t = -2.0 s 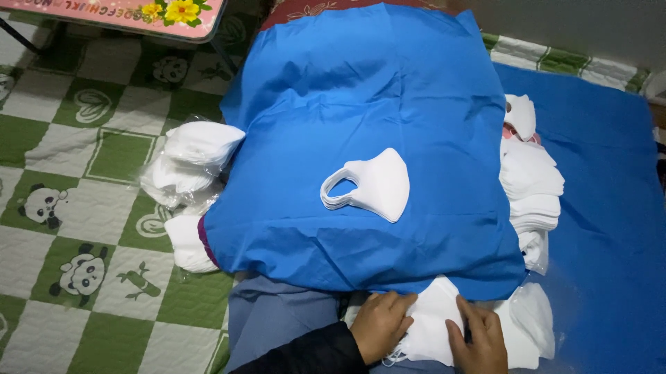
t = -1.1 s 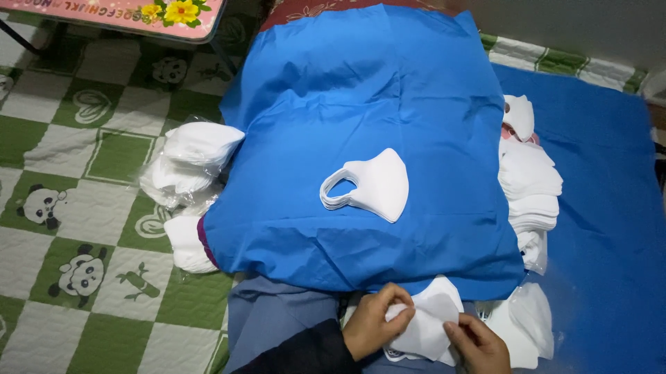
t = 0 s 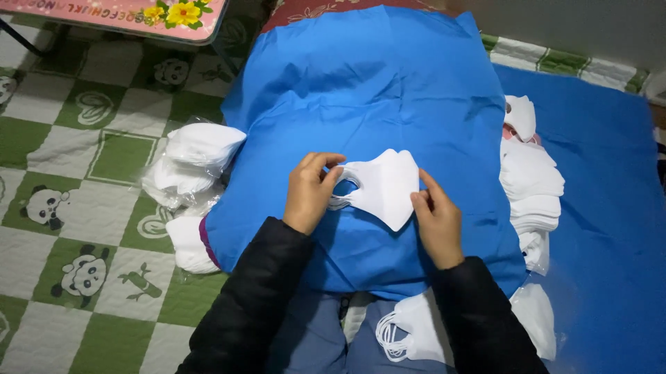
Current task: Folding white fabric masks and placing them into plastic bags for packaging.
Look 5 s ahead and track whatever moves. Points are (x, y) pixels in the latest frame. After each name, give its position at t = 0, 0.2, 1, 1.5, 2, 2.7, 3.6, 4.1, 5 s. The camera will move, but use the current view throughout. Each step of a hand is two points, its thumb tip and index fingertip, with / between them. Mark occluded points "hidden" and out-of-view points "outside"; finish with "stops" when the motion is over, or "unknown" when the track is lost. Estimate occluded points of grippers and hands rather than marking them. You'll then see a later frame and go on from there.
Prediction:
white fabric mask: (387, 189) (379, 185) (383, 176) (382, 181) (382, 181) (382, 181) (382, 181) (382, 181) hidden
white fabric mask: (421, 327) (421, 327) (421, 327) (421, 327) (421, 327) (421, 327) (434, 321) (428, 314) (376, 186)
left hand: (341, 170)/(344, 158) (337, 167)/(339, 156) (391, 216)/(387, 182) (392, 216)/(384, 185) (395, 215)/(385, 186) (407, 309)/(410, 293) (421, 330)/(417, 323) (407, 303)/(400, 294) (333, 181)/(333, 163)
right hand: (415, 196)/(421, 172) (411, 189)/(415, 167) (414, 190)/(418, 171) (419, 194)/(424, 180) (422, 199)/(426, 180) (449, 327)/(471, 294) (442, 331)/(461, 301) (455, 314)/(452, 310) (403, 193)/(400, 176)

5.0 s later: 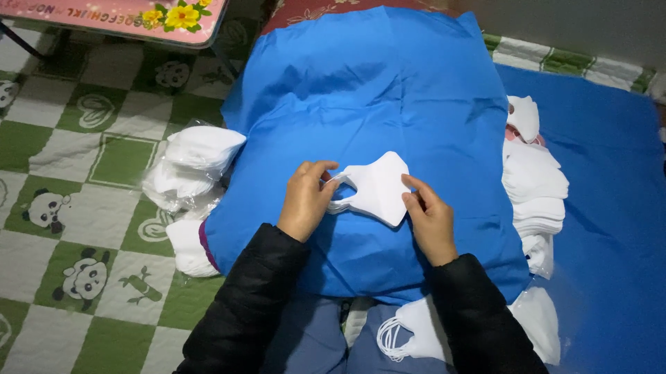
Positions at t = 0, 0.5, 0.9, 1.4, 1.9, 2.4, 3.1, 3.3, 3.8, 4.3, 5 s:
white fabric mask: (423, 330) (423, 330) (423, 330) (423, 330) (423, 330) (442, 335) (453, 344) (452, 325) (428, 246) (388, 201) (378, 194)
left hand: (336, 184)/(336, 166) (336, 189)/(339, 172) (338, 192)/(338, 173) (412, 319)/(416, 302) (418, 336)/(425, 305) (417, 327)/(428, 309) (432, 336)/(427, 329) (429, 319)/(424, 313) (364, 223)/(370, 213) (342, 182)/(345, 169) (334, 186)/(337, 171)
right hand: (406, 196)/(403, 179) (404, 197)/(400, 180) (405, 199)/(400, 181) (487, 284)/(492, 263) (447, 339)/(467, 308) (448, 337)/(464, 318) (477, 341)/(479, 334) (469, 335)/(474, 316) (449, 261)/(464, 235) (414, 208)/(426, 183) (404, 201)/(407, 182)

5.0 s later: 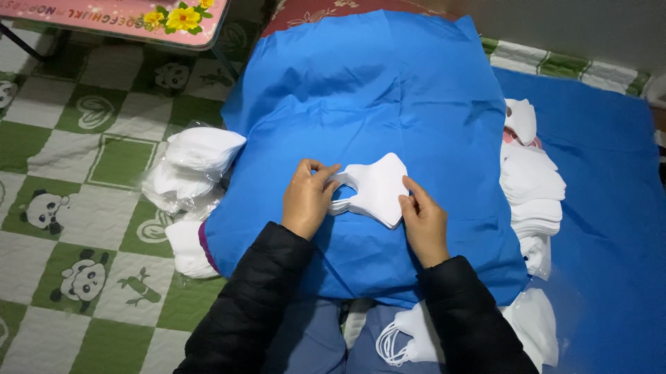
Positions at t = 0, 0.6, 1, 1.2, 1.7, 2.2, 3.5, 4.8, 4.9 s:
white fabric mask: (420, 333) (420, 333) (420, 333) (420, 333) (447, 334) (443, 330) (452, 320) (379, 188) (378, 188)
left hand: (334, 183)/(337, 168) (337, 190)/(335, 171) (404, 287)/(406, 278) (421, 333)/(424, 300) (420, 326)/(418, 318) (422, 322)/(423, 315) (431, 309)/(429, 303) (335, 176)/(342, 163) (336, 177)/(342, 165)
right hand: (403, 198)/(406, 178) (404, 200)/(403, 180) (476, 282)/(484, 260) (465, 322)/(476, 297) (448, 336)/(465, 305) (450, 334)/(465, 314) (471, 332)/(470, 326) (406, 198)/(410, 174) (405, 197)/(409, 174)

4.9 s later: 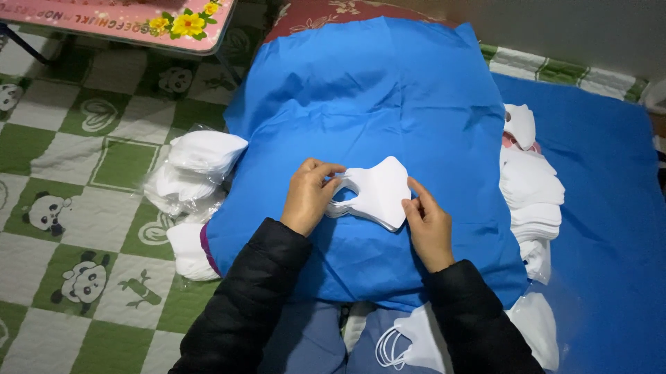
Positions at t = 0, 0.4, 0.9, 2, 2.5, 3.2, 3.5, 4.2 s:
white fabric mask: (424, 339) (424, 339) (424, 339) (439, 336) stops
left hand: (338, 182)/(344, 169) (335, 187)/(343, 173) (339, 198)/(329, 174) (422, 328)/(416, 326) (422, 329)/(429, 318) (436, 329)/(444, 318) (428, 330)/(441, 315) (431, 332)/(429, 323)
right hand: (406, 202)/(410, 179) (404, 201)/(401, 183) (438, 240)/(447, 215) (445, 343)/(464, 314) (454, 337)/(460, 328) (454, 340)/(465, 320) (446, 342)/(461, 320) (463, 341)/(470, 337)

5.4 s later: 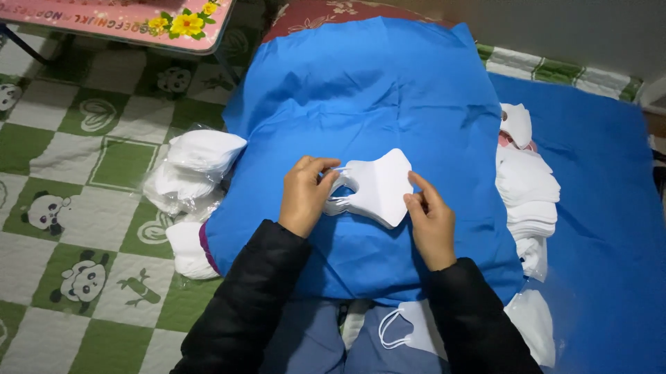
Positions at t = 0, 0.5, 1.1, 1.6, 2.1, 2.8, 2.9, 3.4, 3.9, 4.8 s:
white fabric mask: (420, 327) (420, 327) (420, 327) (420, 327) (435, 329) (431, 276) (428, 254) (388, 188) (379, 191) (380, 192)
left hand: (335, 173)/(337, 161) (334, 182)/(337, 171) (341, 185)/(323, 153) (408, 338)/(404, 296) (415, 332)/(411, 322) (397, 271)/(394, 269) (387, 249)/(387, 241) (352, 179)/(355, 168) (342, 181)/(346, 171) (327, 238)/(322, 222)
right hand: (408, 196)/(411, 175) (405, 194)/(400, 179) (413, 199)/(413, 183) (459, 329)/(467, 310) (450, 345)/(453, 339) (458, 297)/(467, 279) (453, 276)/(464, 258) (415, 204)/(424, 181) (404, 206)/(410, 186) (542, 191)/(565, 186)

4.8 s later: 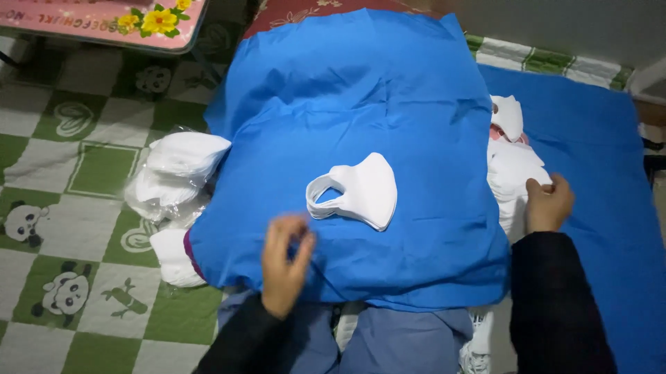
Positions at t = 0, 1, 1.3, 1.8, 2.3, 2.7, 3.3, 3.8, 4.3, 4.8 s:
bunch of white masks: (519, 172) (528, 166) (551, 174) (448, 349) (417, 299) (422, 303) (426, 324) stops
left hand: (314, 238)/(308, 222) (367, 332)/(372, 319) (368, 326)/(377, 316) (405, 298)/(407, 246) (403, 299)/(394, 274) (396, 297)/(391, 277) (401, 290)/(398, 285) (408, 296)/(403, 292) (407, 298)/(404, 294) (399, 303)/(398, 282)
right hand: (531, 182)/(553, 176) (536, 184)/(554, 176) (564, 194)/(568, 174) (448, 297)/(443, 309) (454, 287)/(457, 267) (420, 333)/(448, 294) (424, 333)/(455, 296) (431, 330)/(459, 295) (451, 316)/(452, 310) (448, 312)/(456, 287)

